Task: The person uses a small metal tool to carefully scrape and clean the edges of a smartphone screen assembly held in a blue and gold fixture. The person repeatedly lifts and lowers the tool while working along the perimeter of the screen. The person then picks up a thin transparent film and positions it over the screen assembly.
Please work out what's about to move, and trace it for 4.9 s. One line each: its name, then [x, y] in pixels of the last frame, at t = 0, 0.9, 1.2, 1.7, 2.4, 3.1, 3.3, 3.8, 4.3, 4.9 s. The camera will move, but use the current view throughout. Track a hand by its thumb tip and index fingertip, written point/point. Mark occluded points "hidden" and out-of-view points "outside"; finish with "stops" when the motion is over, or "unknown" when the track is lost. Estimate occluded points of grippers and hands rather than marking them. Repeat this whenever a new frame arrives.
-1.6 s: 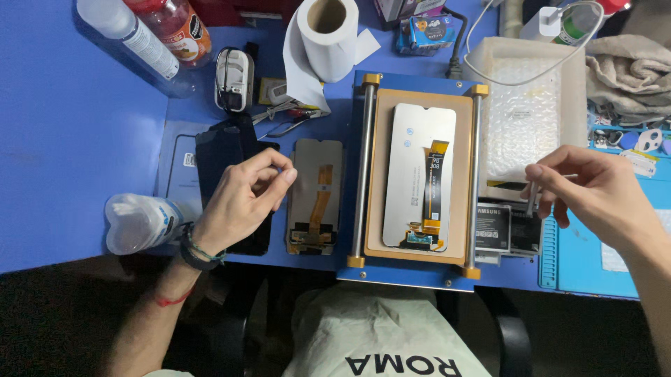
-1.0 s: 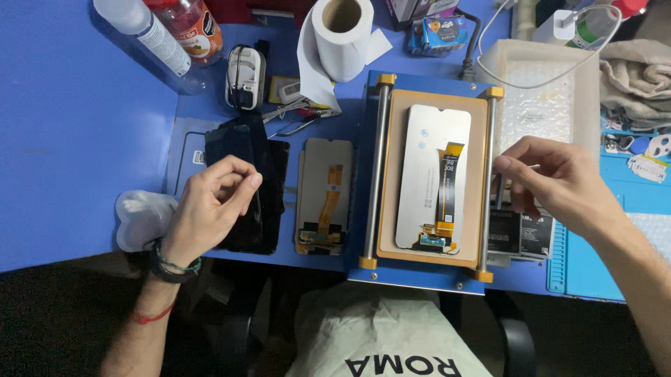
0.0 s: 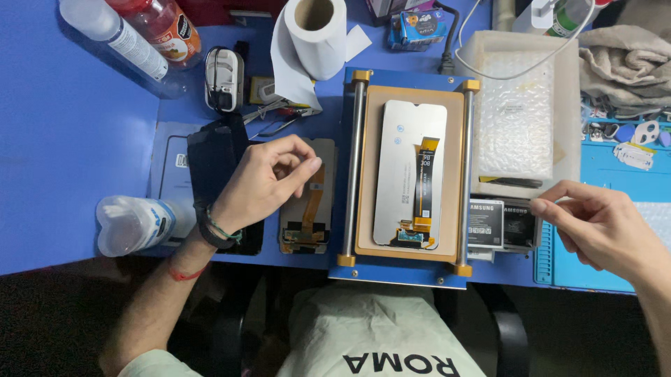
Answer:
small metal rod: [538, 229] [579, 221] [540, 208] [480, 190] [489, 199] [548, 237] [559, 240] [558, 230] [502, 209] [479, 193]
left hand: [316, 164]/[311, 171] [335, 153]/[328, 162] [300, 171]/[296, 178] [249, 188]/[246, 196] [249, 182]/[246, 191] [340, 174]/[332, 181] [349, 159]/[342, 167] [338, 163]/[331, 171] [273, 197]/[272, 206] [241, 197]/[238, 209]
right hand: [536, 203]/[541, 223] [573, 183]/[575, 207] [538, 175]/[545, 196] [478, 161]/[485, 181] [486, 173]/[492, 192] [550, 215]/[558, 235] [561, 218]/[565, 233] [558, 202]/[563, 223] [500, 180]/[509, 204] [479, 166]/[482, 184]

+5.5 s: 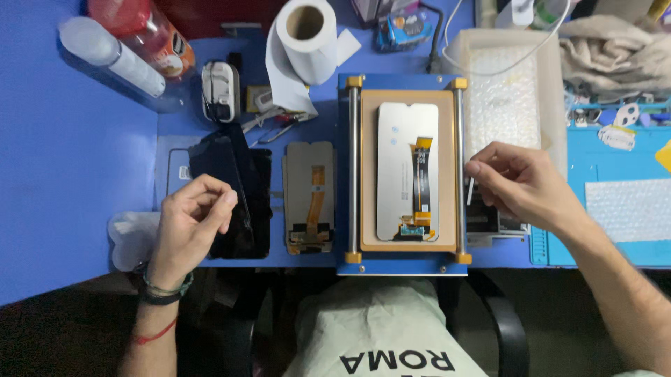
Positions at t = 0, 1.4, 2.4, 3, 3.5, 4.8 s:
small metal rod: [471, 188] [523, 213] [565, 217] [512, 191] [466, 187] [516, 219]
left hand: [234, 194]/[233, 207] [323, 183]/[314, 194] [340, 161]/[332, 175] [283, 192]/[283, 204] [239, 205]/[238, 215] [309, 192]/[301, 202]
right hand: [470, 166]/[476, 183] [522, 189]/[522, 203] [564, 186]/[565, 205] [513, 162]/[516, 179] [461, 158]/[471, 180] [512, 195]/[518, 213]

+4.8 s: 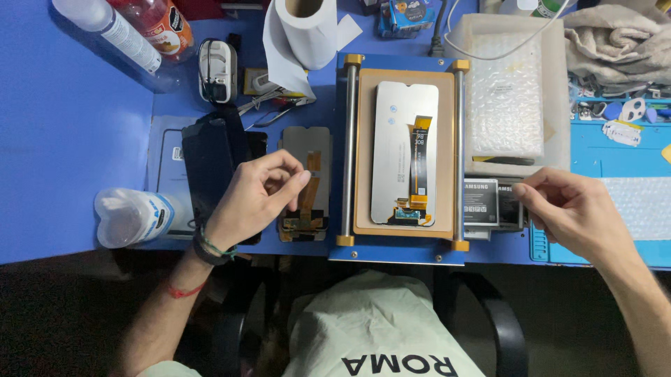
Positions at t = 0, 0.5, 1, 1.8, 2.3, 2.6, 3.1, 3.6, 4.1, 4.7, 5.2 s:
small metal rod: [520, 213] [545, 223] [553, 218] [473, 184] [480, 194] [502, 213] [533, 234] [553, 224] [505, 198] [471, 185] [488, 206]
left hand: [307, 177]/[299, 186] [343, 153]/[334, 163] [323, 163]/[317, 177] [236, 192]/[235, 202] [246, 184]/[244, 196] [282, 179]/[275, 191] [343, 168]/[334, 178] [339, 164]/[333, 175] [281, 197]/[281, 208] [234, 205]/[236, 214] [248, 194]/[245, 205]
right hand: [517, 188]/[523, 207] [545, 202]/[546, 218] [549, 187]/[556, 207] [471, 155]/[475, 171] [478, 167]/[483, 185] [500, 189]/[504, 205] [538, 213]/[535, 224] [557, 195]/[559, 216] [506, 172]/[513, 193] [471, 157]/[475, 175] [484, 179]/[490, 201]

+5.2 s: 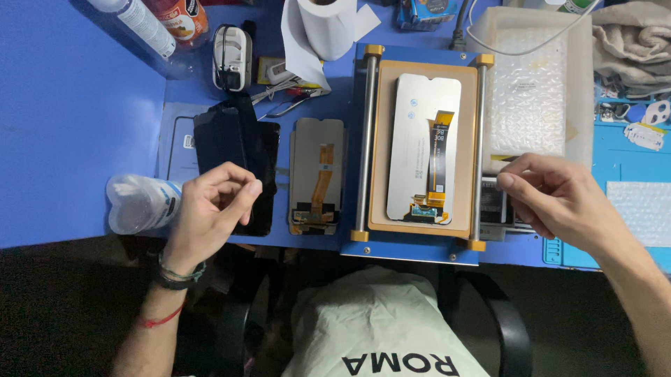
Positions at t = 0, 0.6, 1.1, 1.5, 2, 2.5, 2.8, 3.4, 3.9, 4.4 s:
small metal rod: [504, 205] [546, 241] [577, 231] [551, 201] [492, 194] [490, 204] [508, 218] [549, 246] [574, 240] [527, 210]
left hand: [260, 185]/[257, 196] [346, 173]/[337, 184] [359, 160]/[347, 171] [319, 182]/[313, 191] [256, 197]/[254, 208] [242, 187]/[241, 201] [277, 187]/[274, 198] [353, 171]/[344, 183] [344, 170]/[335, 183] [277, 188]/[274, 200]
right hand: [501, 178]/[507, 200] [549, 218]/[546, 231] [581, 200]/[579, 220] [560, 171]/[557, 188] [492, 168]/[498, 183] [490, 175]/[495, 195] [507, 193]/[511, 209] [555, 224]/[549, 232] [575, 211]/[578, 228] [526, 181]/[532, 199]

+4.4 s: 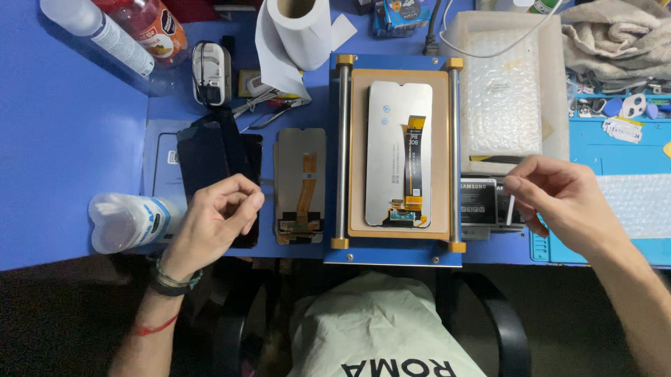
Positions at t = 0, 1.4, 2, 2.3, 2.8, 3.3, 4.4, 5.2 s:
small metal rod: [511, 208] [528, 240] [554, 232] [532, 213] [475, 209] [479, 217] [528, 232] [543, 233]
small metal rod: hidden hidden hidden [280, 229] [226, 248] hidden hidden hidden
left hand: [261, 197]/[259, 209] [320, 185]/[313, 196] [335, 179]/[325, 192] [299, 198]/[294, 211] [241, 217]/[236, 231] [245, 209]/[241, 219] [292, 202]/[290, 207] [294, 206]/[290, 213]
right hand: [508, 180]/[515, 197] [527, 217]/[526, 228] [557, 206]/[558, 222] [535, 186]/[539, 202] [471, 181]/[480, 200] [476, 189]/[481, 205] [538, 206]/[530, 221] [547, 214]/[535, 221]

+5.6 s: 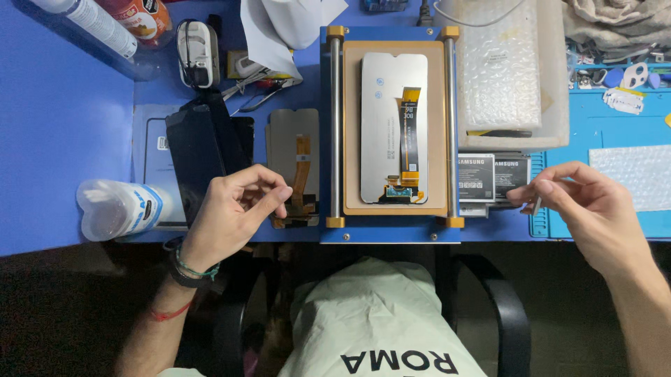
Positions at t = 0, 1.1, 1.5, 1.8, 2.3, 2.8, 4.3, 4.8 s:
small metal rod: [537, 204] [540, 219] [559, 228] [566, 220] [528, 198] [479, 189] [544, 241] [555, 227]
small metal rod: hidden [283, 213] [300, 208] [311, 206] [262, 240] [215, 256] [308, 211] [308, 216]
left hand: [289, 192]/[286, 199] [298, 183]/[296, 194] [327, 166]/[318, 182] [329, 168]/[320, 183] [278, 206]/[275, 220] [226, 221]/[224, 235] [324, 179]/[317, 192] [326, 181]/[317, 197]
right hand: [541, 181]/[537, 186] [538, 197]/[538, 201] [557, 203]/[559, 210] [568, 192]/[568, 202] [525, 168]/[527, 179] [471, 160]/[478, 170] [539, 215]/[549, 229] [551, 198]/[556, 210]

